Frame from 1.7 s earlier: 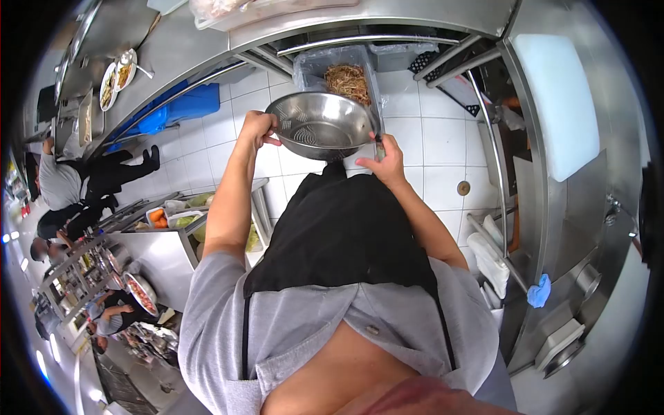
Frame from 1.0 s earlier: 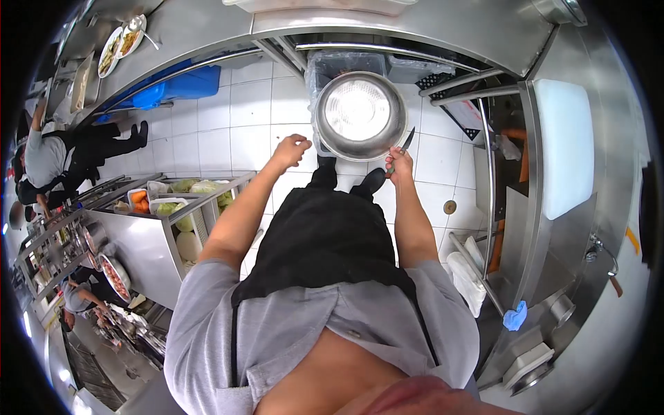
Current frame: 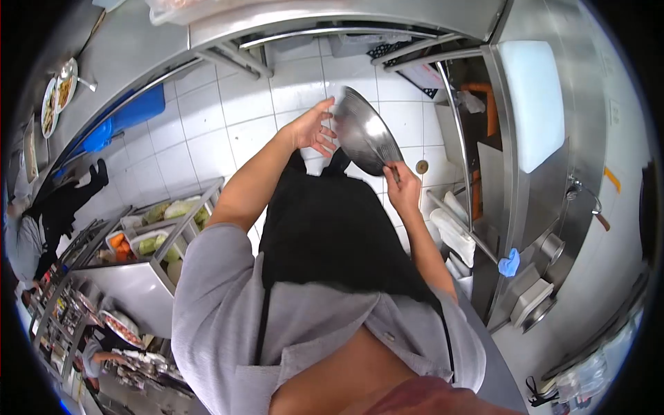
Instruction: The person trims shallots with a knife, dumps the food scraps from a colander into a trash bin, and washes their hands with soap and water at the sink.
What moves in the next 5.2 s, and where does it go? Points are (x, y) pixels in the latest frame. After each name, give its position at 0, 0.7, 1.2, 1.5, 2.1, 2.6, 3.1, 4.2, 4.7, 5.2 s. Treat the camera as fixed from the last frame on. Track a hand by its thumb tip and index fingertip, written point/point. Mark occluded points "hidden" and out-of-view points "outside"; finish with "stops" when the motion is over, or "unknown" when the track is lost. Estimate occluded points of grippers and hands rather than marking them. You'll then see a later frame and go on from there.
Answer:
steel colander: (365, 131) (306, 183) (192, 334) (197, 372) (154, 323) stops
green-handled knife: (395, 174) (368, 197) (290, 204) (250, 234) (199, 269) (211, 309) (195, 332) (193, 321) (192, 318) (184, 311)
left hand: (333, 98)/(331, 118) (292, 229)/(274, 209) (228, 357)/(214, 364) (219, 390)/(212, 398) (177, 339)/(176, 332) (299, 315)/(304, 313) (340, 303)/(337, 303) (314, 324)/(310, 321) (251, 342)/(249, 338) (218, 330)/(216, 327)
right hand: (388, 168)/(390, 167) (372, 217)/(368, 212) (276, 240)/(284, 237) (250, 269)/(258, 265) (201, 300)/(201, 293) (212, 328)/(208, 324) (202, 338)/(195, 345) (201, 337)/(195, 338) (197, 336)/(191, 336) (195, 331)/(189, 329)

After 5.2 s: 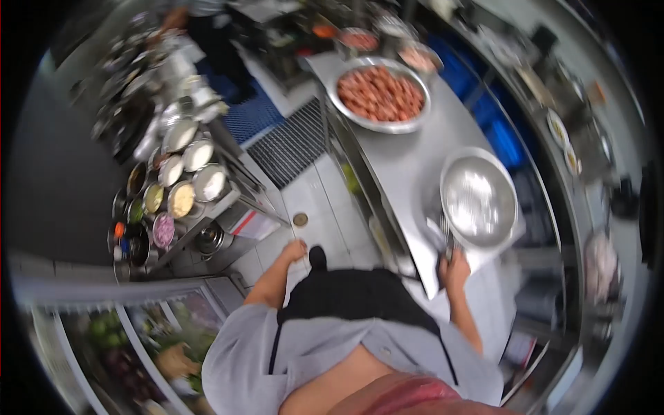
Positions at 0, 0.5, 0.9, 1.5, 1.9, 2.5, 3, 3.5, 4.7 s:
steel colander: (478, 201) (478, 201) (478, 201) (480, 199) (458, 172) (458, 174) (458, 174) (458, 174) hidden
green-handled knife: (442, 237) (480, 212) (426, 122) (403, 107) (403, 107) (403, 107) (403, 107) (403, 107) hidden
steel bowl of shallots: (380, 94) (380, 94) (382, 96) (382, 95) (390, 97) (393, 96) (393, 96) (393, 96) hidden
left hand: (304, 253)/(304, 248) (331, 161)/(335, 159) (352, 106)/(345, 104) (355, 107)/(345, 103) (359, 104)/(353, 105) (254, 111)/(280, 106) (376, 144)/(405, 157) (493, 276)/(506, 265) outside
right hand: (446, 258)/(450, 249) (472, 219)/(481, 220) (434, 130)/(440, 121) (441, 189)/(455, 181) (415, 165)/(422, 158) (324, 134)/(327, 131) (415, 238)/(416, 235) (462, 370)/(462, 366) outside

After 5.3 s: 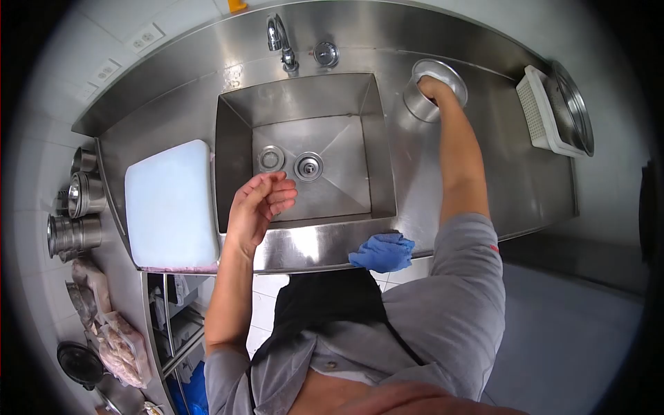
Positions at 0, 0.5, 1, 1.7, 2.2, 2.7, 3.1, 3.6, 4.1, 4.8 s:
soapy sponge: hidden hidden (421, 85) (428, 73) (305, 105) (281, 121) (293, 135) (284, 136) (273, 139) (276, 138)
left hand: (267, 175)/(282, 175) (306, 115)/(326, 118) (278, 114)/(296, 112) (282, 113)/(287, 120) (280, 117)/(307, 116) (278, 119)/(287, 119) (285, 130)/(292, 132) (274, 133)/(275, 134) (279, 136)/(298, 128) (294, 155)/(296, 153)
right hand: (417, 85)/(417, 82) (400, 66)/(392, 74) (284, 105)/(285, 111) (429, 76)/(437, 66) (296, 116)/(301, 106) (279, 151)/(273, 135) (296, 126)/(295, 126) (293, 134)/(301, 135) (271, 149)/(267, 129) (284, 132)/(278, 131)

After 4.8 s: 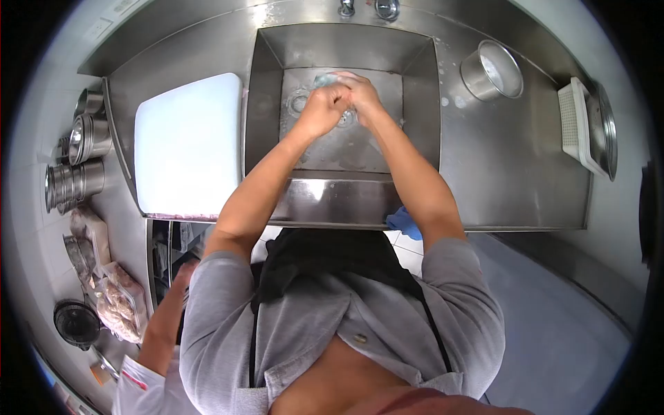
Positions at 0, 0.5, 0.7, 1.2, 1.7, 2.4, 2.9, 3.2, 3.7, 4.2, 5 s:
soapy sponge: (326, 81) (433, 62) (504, 48) (495, 72) stops
left hand: (347, 103)/(349, 101) (323, 67)/(327, 71) (332, 61)/(334, 76) (329, 6)/(334, 19) (363, 70)/(365, 78) (355, 89)/(354, 95) (346, 74)/(348, 72) (343, 68)/(350, 70) (347, 76)/(352, 81) (348, 84)/(352, 90) (365, 88)/(360, 66)
right hand: (337, 76)/(329, 74) (436, 58)/(449, 61) (501, 47)/(512, 56) (367, 53)/(359, 59) (351, 83)/(351, 84) (338, 103)/(339, 94) (342, 79)/(341, 80) (348, 74)/(339, 86) (339, 109)/(338, 108) (340, 72)/(334, 80) (363, 61)/(339, 62)

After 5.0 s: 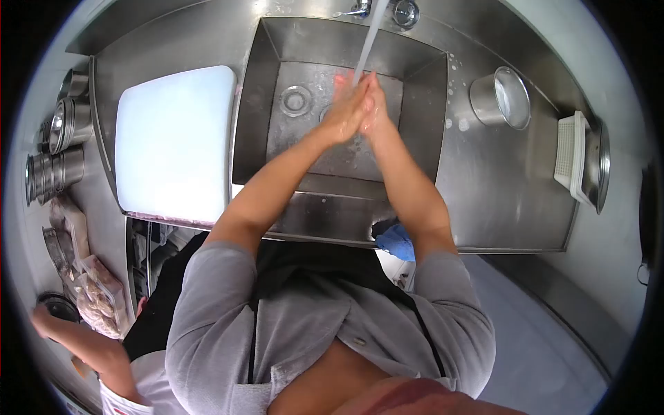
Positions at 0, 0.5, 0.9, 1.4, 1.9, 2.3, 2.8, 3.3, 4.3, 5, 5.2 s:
left hand: (373, 102)/(369, 75) (357, 122)/(355, 120) (339, 67)/(346, 62) (355, 72)/(360, 80) (348, 65)/(372, 72) (354, 79)/(363, 84) (343, 122)/(331, 128) (242, 149)/(278, 130) (309, 349)/(311, 347) (365, 342)/(366, 339) (369, 343)/(370, 340)
right hand: (372, 70)/(345, 66) (333, 74)/(326, 82) (337, 73)/(342, 67) (355, 96)/(355, 88) (352, 65)/(350, 65) (358, 102)/(349, 102) (346, 13)/(360, 6) (369, 67)/(374, 67) (297, 247)/(300, 244) (298, 337)/(294, 334) (302, 355)/(299, 351)

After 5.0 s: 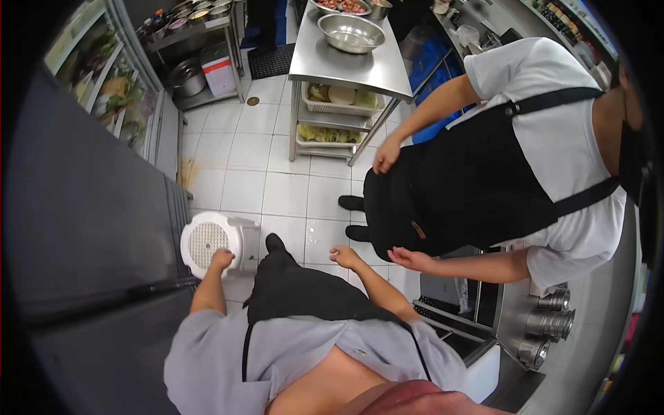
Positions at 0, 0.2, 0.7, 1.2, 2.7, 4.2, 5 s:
left hand: (234, 256)/(231, 254) (225, 250)/(224, 250) (215, 250)/(216, 250) (202, 173)/(203, 177) (304, 4)/(305, 10) (260, 50)/(256, 54) (243, 55)/(242, 57)
right hand: (328, 258)/(331, 252) (313, 228)/(316, 224) (291, 153)/(298, 153) (252, 110)/(258, 111) (334, 31)/(316, 34) (271, 76)/(270, 76) (292, 60)/(293, 62)

